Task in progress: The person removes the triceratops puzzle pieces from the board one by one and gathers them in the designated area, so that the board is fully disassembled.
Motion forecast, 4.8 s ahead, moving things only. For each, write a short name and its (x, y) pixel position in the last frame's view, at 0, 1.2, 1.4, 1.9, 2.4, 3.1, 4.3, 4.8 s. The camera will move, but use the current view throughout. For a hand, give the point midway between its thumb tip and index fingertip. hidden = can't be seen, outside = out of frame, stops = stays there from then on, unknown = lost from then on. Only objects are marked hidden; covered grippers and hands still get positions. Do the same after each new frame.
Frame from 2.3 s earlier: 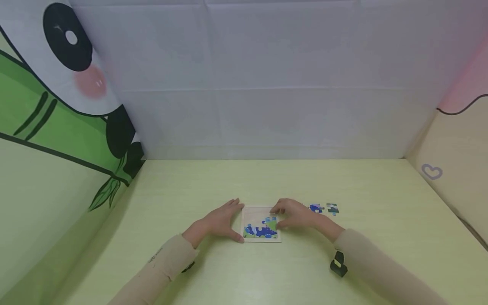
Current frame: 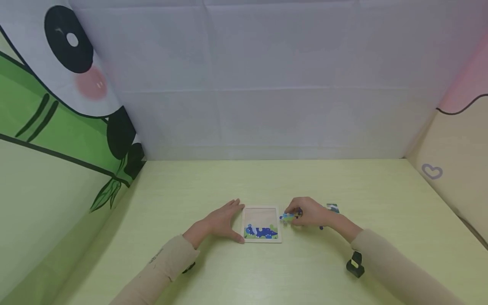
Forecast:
light blue and green puzzle piece: (287, 218) (337, 220) stops
right hand: (282, 218) (330, 221) (330, 222) (330, 222) (317, 213) (257, 220) (244, 230) (245, 230)

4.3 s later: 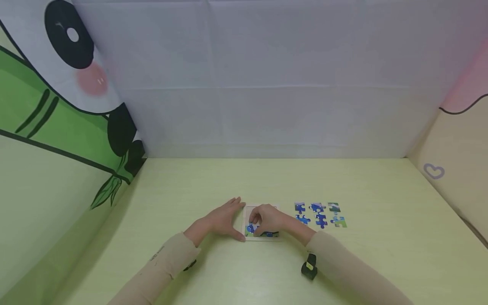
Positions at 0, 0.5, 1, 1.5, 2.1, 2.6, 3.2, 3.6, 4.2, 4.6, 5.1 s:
blue and green corner puzzle piece: (251, 230) (251, 228) (251, 228) (251, 227) (269, 222) (294, 226) (304, 232) (304, 234) stops
right hand: (245, 229) (246, 228) (246, 225) (247, 220) (265, 215) (288, 218) (298, 226) (297, 227) (298, 228) (298, 227) (279, 221)

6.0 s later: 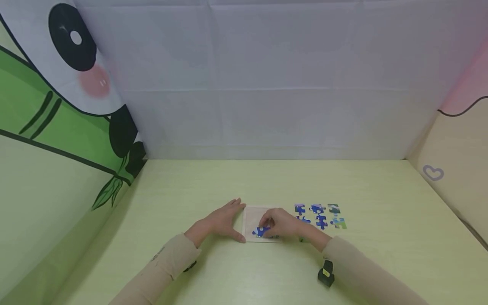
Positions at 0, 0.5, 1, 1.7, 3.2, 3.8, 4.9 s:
dark blue edge puzzle piece: (261, 232) (261, 231) (261, 231) (261, 231) (290, 223) (319, 232) (324, 236)
right hand: (254, 231) (254, 232) (255, 231) (255, 229) (284, 220) (311, 228) (316, 231)

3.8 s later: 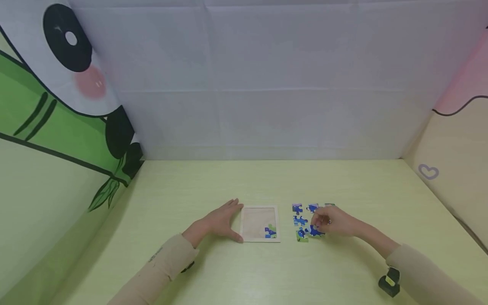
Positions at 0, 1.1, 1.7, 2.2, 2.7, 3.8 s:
right hand: (308, 227) (313, 231) (312, 230) (299, 224) (277, 222) (264, 231)

